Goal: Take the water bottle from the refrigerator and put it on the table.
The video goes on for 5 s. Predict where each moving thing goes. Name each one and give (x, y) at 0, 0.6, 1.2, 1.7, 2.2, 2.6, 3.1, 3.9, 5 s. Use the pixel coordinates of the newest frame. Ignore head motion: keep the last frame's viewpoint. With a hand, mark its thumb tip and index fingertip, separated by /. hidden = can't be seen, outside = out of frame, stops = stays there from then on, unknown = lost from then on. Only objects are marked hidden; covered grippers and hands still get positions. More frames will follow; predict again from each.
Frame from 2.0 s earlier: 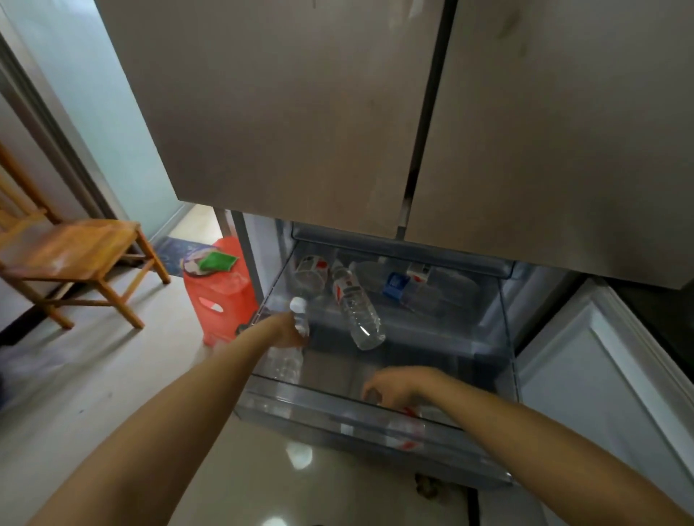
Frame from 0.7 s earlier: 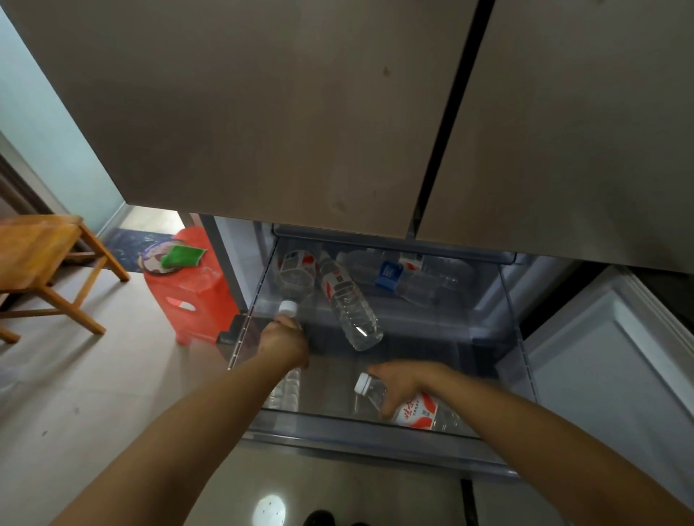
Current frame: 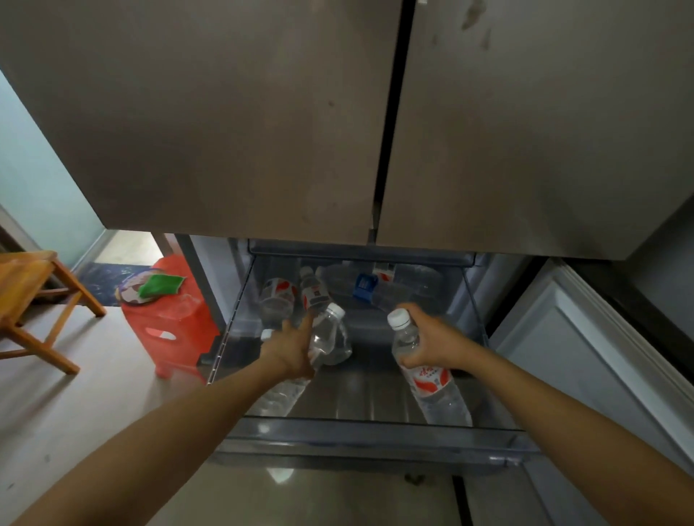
clear water bottle with red label: (301, 363) (314, 335) (297, 351) (297, 353) (302, 355) (301, 358) (208, 360) hidden hidden
clear water bottle with red label: (427, 373) (425, 355) (439, 360) (409, 360) (407, 361) (411, 363) (366, 330) hidden hidden
left hand: (317, 370)/(312, 306) (322, 352)/(305, 290) (306, 313)/(296, 292) (305, 321)/(300, 301) (314, 307)/(296, 290) (311, 309)/(289, 294) (175, 267)/(118, 266) unknown
right hand: (396, 359)/(391, 314) (390, 328)/(400, 314) (417, 329)/(426, 312) (406, 332)/(417, 314) (397, 311)/(409, 301) (395, 313)/(403, 296) (327, 266)/(346, 255) unknown

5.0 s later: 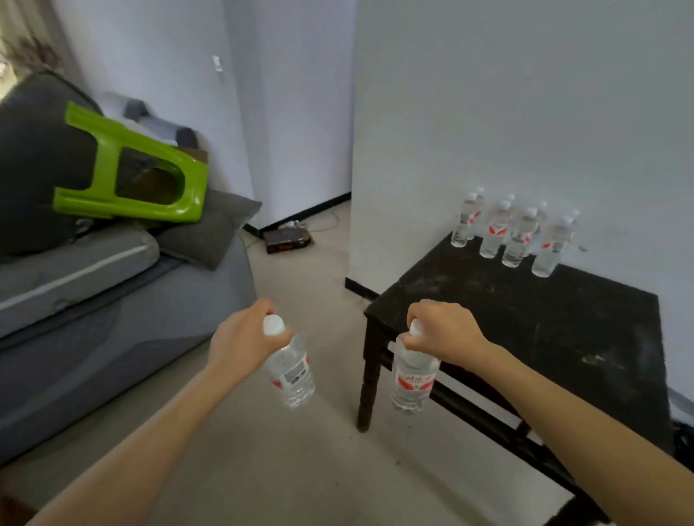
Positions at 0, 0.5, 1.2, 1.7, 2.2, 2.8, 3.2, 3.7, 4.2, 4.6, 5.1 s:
clear water bottle with red label: (288, 365) (279, 292) (307, 245) (342, 223) (400, 213) (444, 226) (445, 227) (454, 229) stops
clear water bottle with red label: (415, 371) (362, 296) (373, 239) (391, 224) (430, 227) (472, 239) (482, 242) stops
left hand: (291, 325)/(273, 320) (283, 253)/(273, 248) (314, 215)/(307, 209) (350, 199)/(345, 194) (407, 192)/(404, 187) (452, 204)/(450, 201) (457, 207)/(455, 203) (466, 209)/(464, 205) (467, 213)/(467, 206) (467, 212)/(467, 206) (474, 195)/(489, 186)
right hand: (396, 329)/(408, 322) (355, 261)/(361, 259) (368, 217)/(369, 214) (389, 206)/(390, 203) (435, 209)/(439, 202) (479, 220)/(485, 215) (488, 220)/(496, 220) (489, 221)/(499, 221) (491, 217)/(497, 219) (490, 219)/(506, 217) (503, 205)/(523, 202)

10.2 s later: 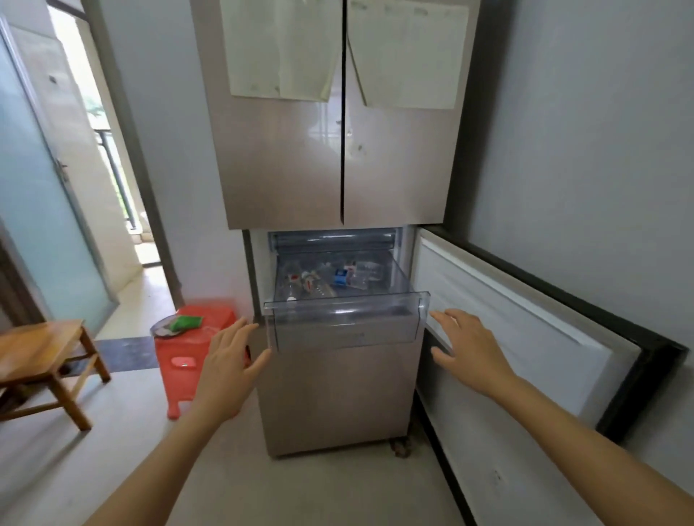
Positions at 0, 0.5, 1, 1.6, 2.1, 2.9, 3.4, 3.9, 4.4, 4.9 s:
clear water bottle with red label: (318, 286) (318, 286) (318, 286) (320, 287) (332, 293) (351, 305) (345, 306) (359, 278) (357, 275) (352, 274)
left hand: (269, 349)/(256, 323) (263, 276)/(256, 264) (304, 274)/(304, 276) (308, 287)/(304, 286) (311, 291)/(303, 288) (309, 303)/(304, 305) (304, 275)/(298, 277) (302, 261)/(302, 258) (301, 257)/(294, 254) (306, 267)/(295, 261)
right hand: (429, 344)/(431, 304) (372, 273)/(371, 249) (351, 278)/(352, 271) (312, 288)/(319, 280) (337, 303)/(332, 279) (358, 310)/(350, 292) (335, 309)/(330, 285) (347, 279)/(348, 253) (353, 260)/(360, 251) (348, 253)/(356, 251)

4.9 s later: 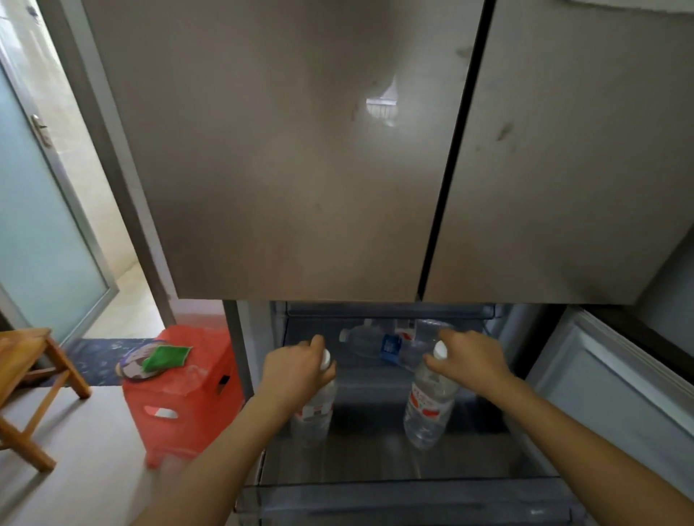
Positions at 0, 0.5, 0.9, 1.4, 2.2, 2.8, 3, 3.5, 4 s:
clear water bottle with red label: (313, 406) (385, 362) (448, 378) (531, 444) outside hidden hidden hidden hidden
clear water bottle with red label: (430, 399) (489, 362) outside outside outside hidden hidden hidden hidden
left hand: (336, 369)/(316, 354) (413, 302)/(388, 296) (501, 309)/(469, 301) (590, 351)/(552, 340) outside unknown
right hand: (422, 347)/(438, 340) (502, 294)/(532, 299) outside outside outside unknown

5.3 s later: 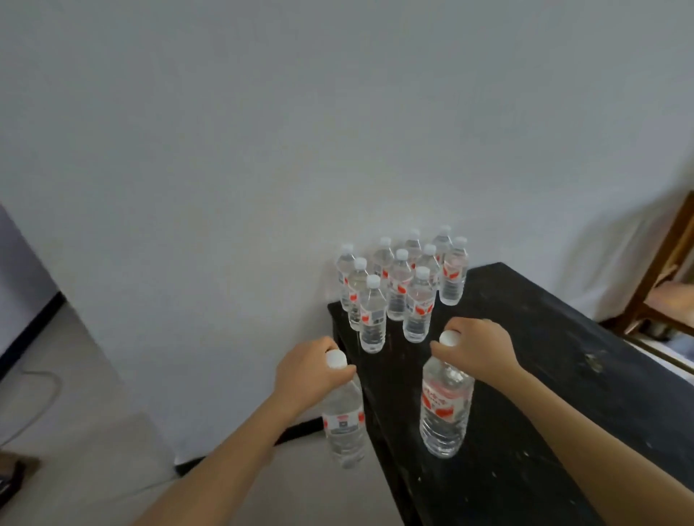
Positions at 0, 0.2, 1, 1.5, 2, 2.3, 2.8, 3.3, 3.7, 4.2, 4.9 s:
clear water bottle with red label: (344, 415) (367, 347) (457, 272) (453, 278) (449, 275) (444, 275) (444, 276) (445, 277) (446, 276) (441, 279) (441, 279)
clear water bottle with red label: (446, 399) (424, 346) (506, 314) (544, 355) (524, 335) (515, 325) (479, 281) (470, 278) stops
left hand: (355, 363)/(340, 360) (378, 329)/(367, 323) (482, 267)/(476, 261) (474, 274)/(469, 268) (463, 275)/(460, 267) (456, 277)/(457, 269) (457, 278)/(458, 274) (454, 278)/(461, 276) (458, 278)/(462, 273) (474, 247)/(479, 237) (441, 305)/(461, 293)
right hand: (430, 340)/(445, 343) (430, 318)/(442, 315) (527, 293)/(547, 298) (561, 320)/(578, 331) (539, 305)/(556, 314) (526, 299)/(542, 306) (484, 262)/(496, 263) (471, 263)/(479, 261) (489, 269)/(507, 260) (530, 314)/(556, 296) (504, 346)/(533, 336)

